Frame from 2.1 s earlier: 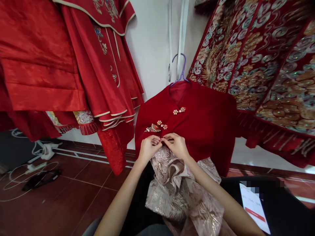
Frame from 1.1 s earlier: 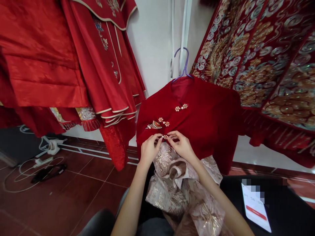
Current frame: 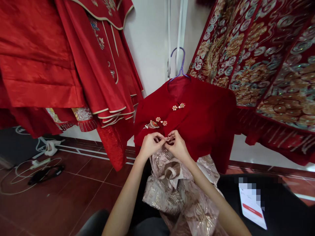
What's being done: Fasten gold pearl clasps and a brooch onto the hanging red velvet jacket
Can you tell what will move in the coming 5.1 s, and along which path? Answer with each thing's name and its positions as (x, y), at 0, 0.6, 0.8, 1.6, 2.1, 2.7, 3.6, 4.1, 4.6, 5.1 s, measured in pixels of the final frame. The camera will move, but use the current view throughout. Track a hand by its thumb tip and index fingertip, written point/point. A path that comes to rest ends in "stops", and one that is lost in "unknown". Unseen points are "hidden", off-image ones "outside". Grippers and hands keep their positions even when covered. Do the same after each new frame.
red velvet jacket with gold clasps: (185, 117) (186, 116) (186, 116) (188, 115) (188, 117) (186, 116) (186, 99) (185, 104) (187, 109) (137, 125)
pink and gold brocade dress: (180, 187) (180, 187) (180, 187) (180, 187) (180, 187) (180, 187) (180, 187) (180, 187) (180, 187) (184, 170)
left hand: (166, 138)/(166, 139) (162, 121)/(164, 121) (162, 121)/(164, 122) (181, 107)/(179, 106) (181, 108)/(180, 107) (177, 106)/(176, 104) (155, 95)/(151, 101) (152, 88)/(147, 106) (152, 89)/(149, 108) (152, 94)/(150, 108)
right hand: (166, 141)/(169, 137) (174, 137)/(177, 139) (174, 138)/(177, 139) (189, 138)/(194, 146) (200, 139)/(213, 141) (182, 101)/(183, 96) unknown

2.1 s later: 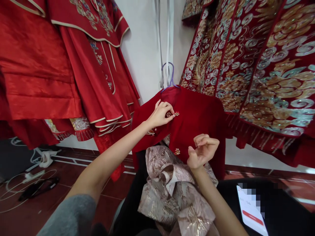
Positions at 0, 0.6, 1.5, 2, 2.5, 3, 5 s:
red velvet jacket with gold clasps: (180, 123) (178, 123) (178, 107) (178, 111) (180, 116) (133, 133) (141, 134)
pink and gold brocade dress: (175, 191) (175, 191) (175, 191) (175, 191) (175, 191) (171, 174) (179, 174)
left hand: (174, 115)/(173, 114) (170, 113)/(169, 112) (149, 104)/(146, 109) (146, 97)/(143, 114) (146, 99)/(145, 116) (146, 103)/(145, 116) unknown
right hand: (189, 145)/(201, 146) (172, 110)/(174, 105) unknown

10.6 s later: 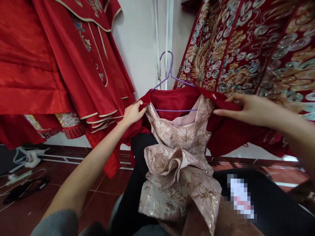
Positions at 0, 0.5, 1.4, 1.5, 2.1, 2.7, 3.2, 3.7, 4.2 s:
red velvet jacket with gold clasps: (180, 102) (182, 108) (179, 113) (179, 113) (179, 115) stops
left hand: (146, 109)/(144, 106) (148, 110)/(148, 109) (163, 115)/(165, 112) (163, 115)/(163, 111) (165, 115)/(165, 112) (168, 114)/(168, 113) (169, 114)/(168, 115) (167, 112)/(168, 113) (166, 126)/(166, 125)
right hand: (215, 111)/(224, 107) (171, 111)/(172, 116) (171, 118)/(170, 112) (173, 116)/(171, 111) (170, 112)/(168, 110) (171, 112)/(170, 109) (171, 114)/(172, 108) (171, 125)/(175, 112) (174, 143)/(174, 134)

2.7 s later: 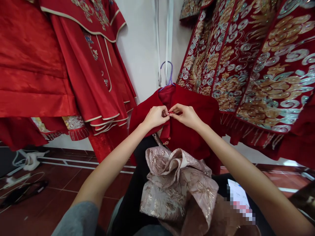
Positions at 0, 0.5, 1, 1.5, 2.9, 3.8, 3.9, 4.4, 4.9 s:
left hand: (169, 117)/(168, 116) (170, 117)/(168, 118) (167, 115)/(168, 116) (166, 129)/(166, 127) (152, 126)/(150, 124) (155, 126)/(154, 124) stops
right hand: (171, 115)/(170, 113) (171, 117)/(172, 111) (171, 128)/(175, 116) (174, 144)/(174, 136) (156, 128)/(157, 125) (157, 125)/(159, 124) stops

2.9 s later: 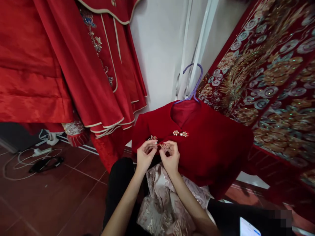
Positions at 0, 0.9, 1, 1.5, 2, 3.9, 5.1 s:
left hand: (158, 147)/(157, 142) (161, 147)/(162, 142) (161, 148)/(161, 143) (160, 149)/(160, 145) (161, 150)/(161, 145) (89, 165)/(92, 163) (167, 169)/(160, 159)
right hand: (162, 149)/(164, 145) (164, 146)/(168, 142) (164, 147)/(168, 144) (165, 150)/(167, 147) (166, 150)/(165, 147) (169, 145)/(167, 143) (175, 177)/(177, 173)

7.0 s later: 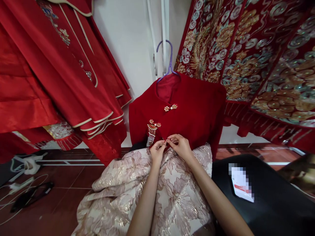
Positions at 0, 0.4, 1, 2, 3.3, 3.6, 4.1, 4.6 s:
red velvet jacket with gold clasps: (178, 114) (178, 114) (178, 114) (178, 113) (180, 117) (182, 116) (185, 116) (185, 117)
left hand: (165, 143)/(165, 142) (166, 144)/(165, 142) (164, 143)/(162, 142) (169, 140)/(167, 140) (168, 141)/(169, 142) (170, 141)/(166, 138) (158, 124)/(160, 123) (161, 123)/(161, 123)
right hand: (169, 140)/(168, 139) (169, 140)/(168, 139) (179, 133)/(177, 132) (172, 141)/(174, 139) (171, 143)/(172, 140) (173, 143)/(175, 140) (178, 147)/(179, 144) (176, 148)/(178, 144)

